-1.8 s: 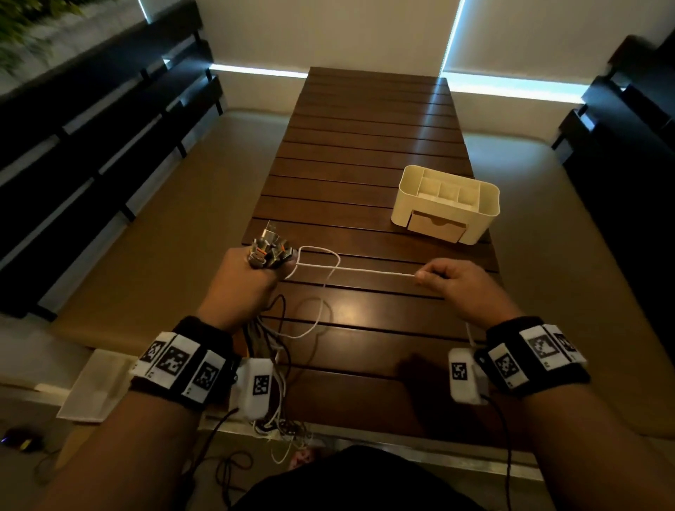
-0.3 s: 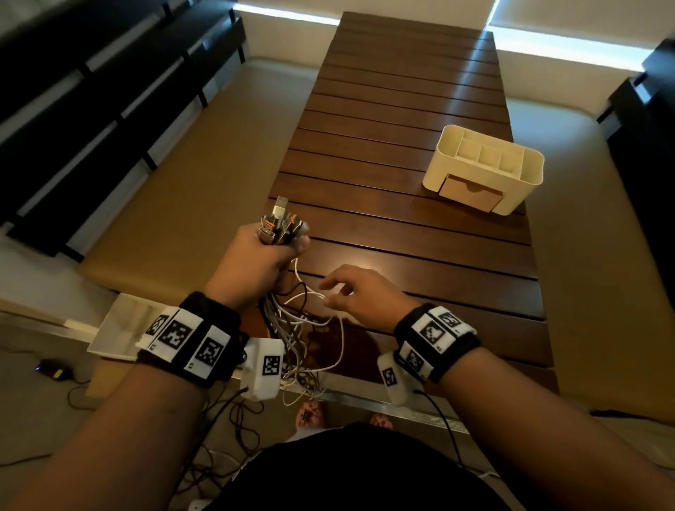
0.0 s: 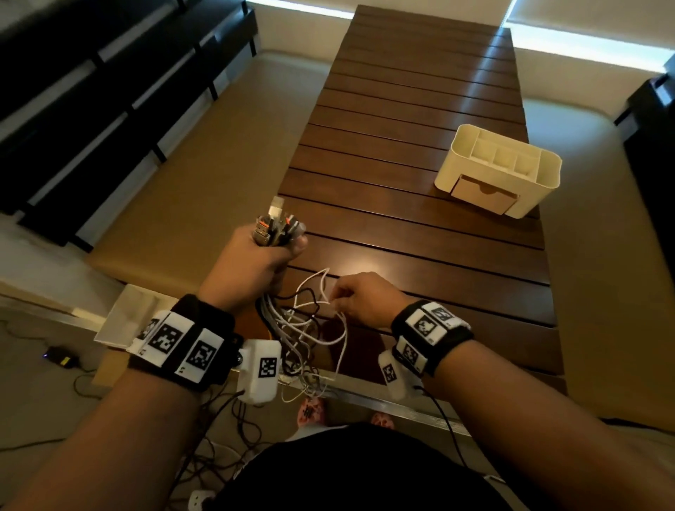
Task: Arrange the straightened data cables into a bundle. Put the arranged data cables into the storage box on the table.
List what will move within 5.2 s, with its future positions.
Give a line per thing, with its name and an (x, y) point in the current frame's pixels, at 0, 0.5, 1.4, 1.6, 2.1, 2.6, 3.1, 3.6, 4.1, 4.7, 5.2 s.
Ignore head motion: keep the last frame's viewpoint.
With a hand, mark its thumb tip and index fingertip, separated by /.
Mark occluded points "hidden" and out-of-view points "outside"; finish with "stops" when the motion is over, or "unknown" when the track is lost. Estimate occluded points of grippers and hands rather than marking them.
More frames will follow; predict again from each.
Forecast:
bundle of data cables: (281, 295) (242, 289) (243, 295) (251, 298) (246, 307) (248, 294) (277, 294) (267, 295) (315, 292) (399, 211) (430, 194)
left hand: (306, 241)/(305, 240) (263, 221)/(261, 214) (262, 223)/(260, 221) (273, 227)/(273, 224) (264, 233)/(265, 229) (267, 221)/(266, 216) (308, 228)/(310, 227) (292, 223)/(294, 223) (347, 219)/(344, 219) (454, 110)/(442, 106) (493, 140)/(480, 146)
right hand: (332, 302)/(332, 303) (403, 365)/(391, 362) (368, 361)/(365, 364) (338, 330)/(337, 330) (322, 347)/(317, 342) (415, 385)/(406, 393) (366, 318)/(372, 333) (384, 394)/(373, 387) (347, 329)/(348, 266) (364, 248)/(388, 269) (489, 144)/(469, 96)

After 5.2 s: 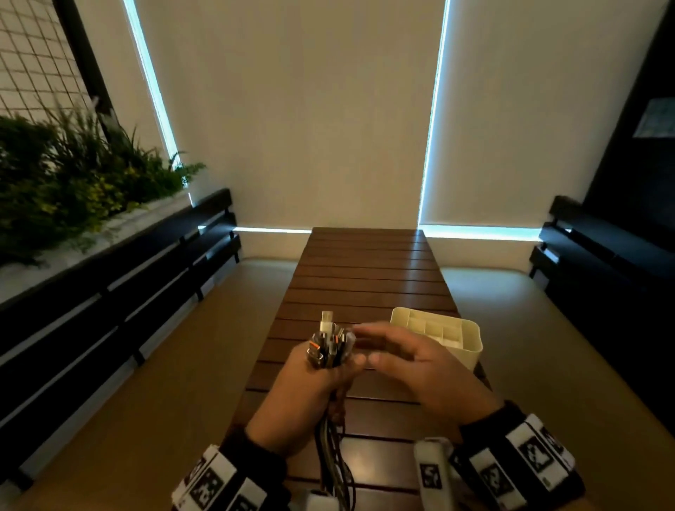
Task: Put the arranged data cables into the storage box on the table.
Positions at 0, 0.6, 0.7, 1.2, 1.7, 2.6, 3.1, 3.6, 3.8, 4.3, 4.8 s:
bundle of data cables: (330, 406) (338, 408) (336, 403) (341, 399) (342, 390) (328, 350) (319, 349) (322, 384) (322, 380) (323, 336) (319, 327)
left hand: (366, 360)/(355, 368) (368, 357)/(365, 355) (366, 352)/(362, 349) (374, 353)/(373, 342) (370, 348)/(371, 340) (323, 275)/(317, 280) (294, 298)/(286, 299) (332, 353)/(332, 358) (339, 377)/(344, 370) (315, 321)/(313, 321) (303, 319)/(300, 323)
right hand: (368, 360)/(350, 330) (345, 314)/(325, 307) (345, 308)/(325, 303) (340, 304)/(327, 297) (373, 289)/(358, 281) (326, 380)/(324, 381) (339, 353)/(337, 348) (328, 357)/(327, 353) (326, 362)/(335, 343) (332, 353)/(329, 352) (365, 317)/(351, 321)

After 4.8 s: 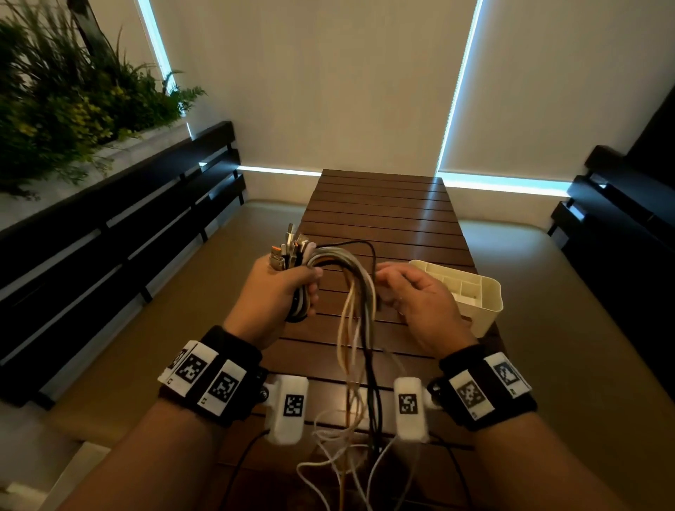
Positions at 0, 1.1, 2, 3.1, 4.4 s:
bundle of data cables: (335, 279) (344, 306) (344, 320) (347, 324) (320, 271)
left hand: (318, 270)/(316, 274) (342, 285)/(345, 287) (354, 326)/(364, 302) (368, 323)/(372, 304) (320, 229)/(317, 225)
right hand: (388, 271)/(372, 274) (350, 267)/(346, 250) (370, 274)/(340, 286) (367, 289)/(358, 284) (379, 301)/(382, 300)

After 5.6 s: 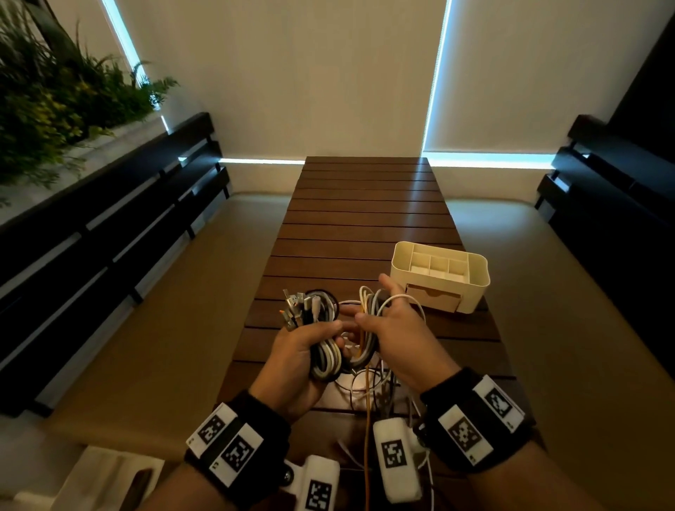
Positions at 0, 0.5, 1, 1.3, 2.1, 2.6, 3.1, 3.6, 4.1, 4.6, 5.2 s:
bundle of data cables: (335, 339) (343, 337) (334, 327) (319, 328) (307, 313) (321, 323) (303, 307) (321, 314) (328, 315) (325, 312) (280, 295)
left hand: (340, 324)/(353, 315) (359, 347)/(369, 323) (347, 329)/(353, 317) (323, 329)/(325, 324) (313, 322)/(311, 306) (332, 336)/(329, 323) (315, 311)/(319, 291) (341, 328)/(351, 293) (347, 324)/(352, 290) (350, 310)/(355, 274) (284, 276)/(290, 265)
right hand: (357, 317)/(379, 270) (350, 271)/(369, 269) (320, 295)/(336, 269) (348, 329)/(341, 323) (342, 314)/(340, 305) (359, 288)/(346, 276) (339, 288)/(330, 290) (345, 270)/(337, 247) (337, 270)/(326, 250) (329, 262)/(317, 248) (321, 359)/(324, 346)

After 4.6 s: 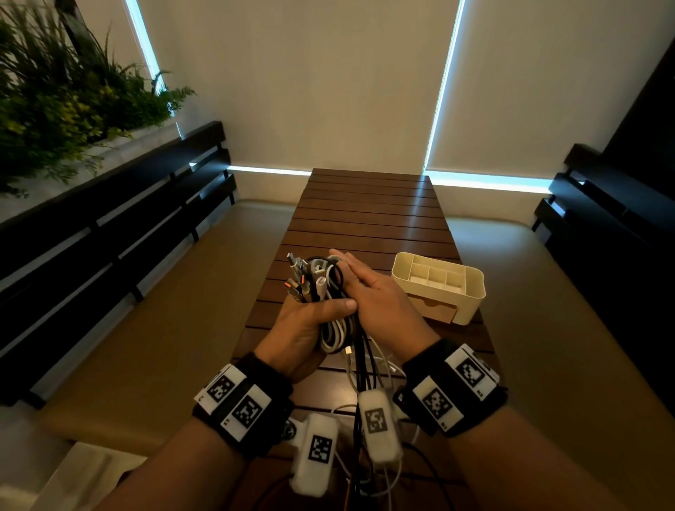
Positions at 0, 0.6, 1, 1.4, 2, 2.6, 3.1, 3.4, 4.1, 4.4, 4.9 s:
bundle of data cables: (331, 306) (290, 286) (280, 291) (284, 285) (315, 314) (324, 316) (342, 314) (340, 317) (313, 312) (314, 312) (319, 316)
left hand: (354, 304)/(360, 271) (297, 267)/(302, 257) (293, 274)/(294, 265) (295, 267)/(294, 257) (325, 308)/(329, 301) (329, 310)/(347, 296) (361, 315)/(365, 295) (363, 327)/(367, 305) (317, 315)/(321, 302) (327, 314)/(331, 296) (331, 317)/(348, 304)
right hand: (337, 259)/(326, 247) (324, 351)/(327, 339) (349, 373)/(363, 316) (338, 292)/(327, 296) (336, 311)/(348, 270) (331, 304)/(360, 251) (363, 263)/(357, 240) (369, 263)/(361, 239) (365, 290)/(370, 258) (343, 294)/(368, 283) (331, 301)/(335, 290)

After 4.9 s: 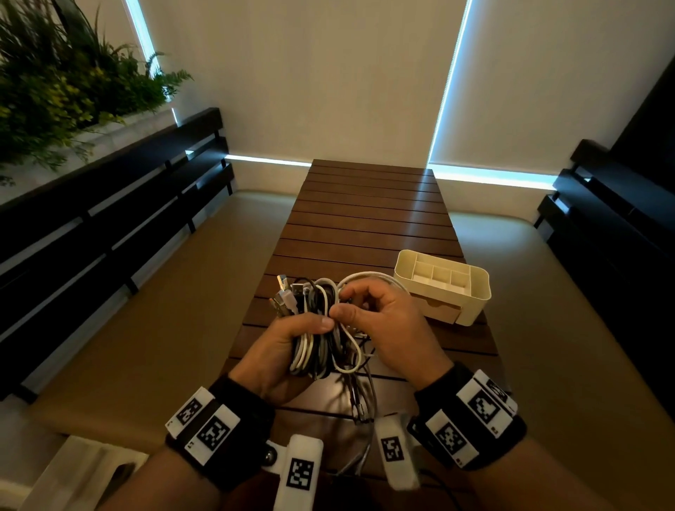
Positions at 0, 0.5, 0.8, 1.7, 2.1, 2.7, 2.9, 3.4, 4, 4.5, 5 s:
bundle of data cables: (322, 325) (319, 307) (317, 314) (306, 302) (314, 306) (311, 304) (320, 305) (301, 285) (307, 292) (304, 281) (287, 278)
left hand: (336, 326)/(353, 310) (335, 304)/(341, 287) (332, 323)/(335, 307) (316, 309)/(321, 281) (331, 303)/(339, 276) (336, 307)/(345, 277) (342, 313)/(351, 286) (324, 290)/(335, 278) (330, 296)/(334, 277) (325, 279)/(337, 271) (295, 275)/(313, 264)
right hand: (336, 309)/(339, 297) (329, 312)/(318, 300) (343, 318)/(337, 252) (362, 274)/(332, 289) (352, 287)/(324, 295) (332, 290)/(320, 308) (340, 292)/(331, 308) (316, 327)/(345, 263) (334, 333)/(320, 324) (307, 365)/(339, 254) (344, 335)/(348, 347)

